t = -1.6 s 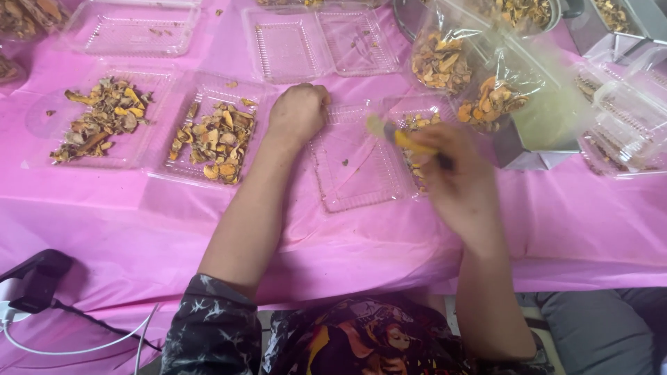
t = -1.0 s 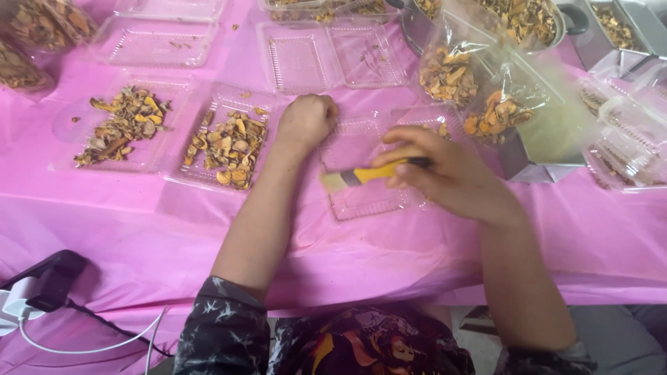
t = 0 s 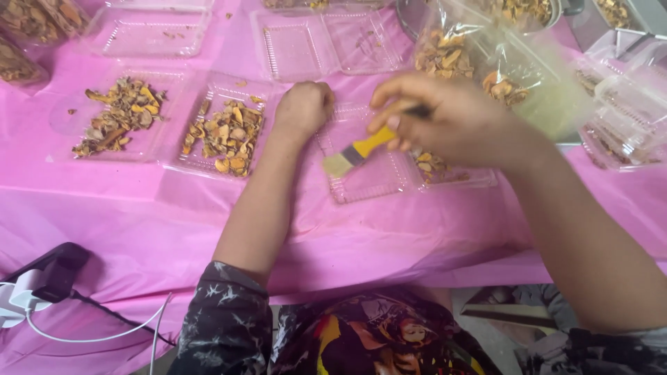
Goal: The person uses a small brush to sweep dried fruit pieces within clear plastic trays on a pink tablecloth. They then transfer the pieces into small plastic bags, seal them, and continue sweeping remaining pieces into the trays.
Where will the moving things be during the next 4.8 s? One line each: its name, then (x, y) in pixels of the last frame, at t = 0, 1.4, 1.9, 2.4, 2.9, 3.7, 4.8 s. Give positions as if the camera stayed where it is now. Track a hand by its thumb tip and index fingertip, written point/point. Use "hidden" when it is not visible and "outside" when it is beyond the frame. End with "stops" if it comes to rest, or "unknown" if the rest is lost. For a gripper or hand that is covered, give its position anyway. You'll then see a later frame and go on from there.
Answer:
yellow-handled paintbrush: (373, 142) (364, 171) (359, 173) (361, 179) (362, 180) (386, 149) (362, 182)
right hand: (388, 123)/(372, 112) (383, 137)/(377, 136) (369, 154)/(371, 153) (384, 142)/(384, 142) (373, 152)/(373, 152) (411, 126)/(405, 126) (392, 142)/(383, 148)

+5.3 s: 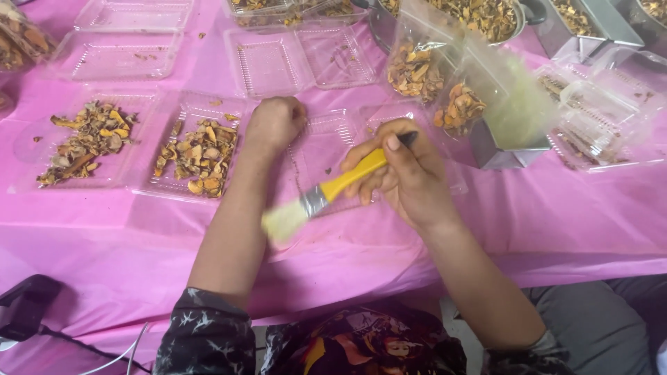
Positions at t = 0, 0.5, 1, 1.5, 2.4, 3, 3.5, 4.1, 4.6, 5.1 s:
yellow-handled paintbrush: (338, 185) (450, 152) (494, 175) (490, 179) (490, 195) (474, 158) (498, 160) (478, 176) (459, 176) (470, 169)
pale dried fruit slice: hidden hidden hidden hidden (395, 108) (396, 111) (401, 108) (350, 128) (309, 143) (309, 143)
left hand: (301, 119)/(301, 117) (293, 115)/(298, 108) (364, 150)/(348, 152) (383, 154)/(386, 145) (382, 113)/(401, 92) (391, 122)/(402, 97) (403, 117)/(401, 108) (337, 123)/(327, 116) (374, 144)/(371, 143) (383, 122)/(384, 121)
right hand: (387, 139)/(371, 144) (528, 148)/(507, 140) (547, 190)/(534, 185) (548, 192)/(533, 185) (553, 195)/(536, 195) (527, 195)/(513, 181) (570, 211)/(549, 194) (543, 188)/(525, 184) (512, 179)/(499, 179) (532, 187)/(517, 184)

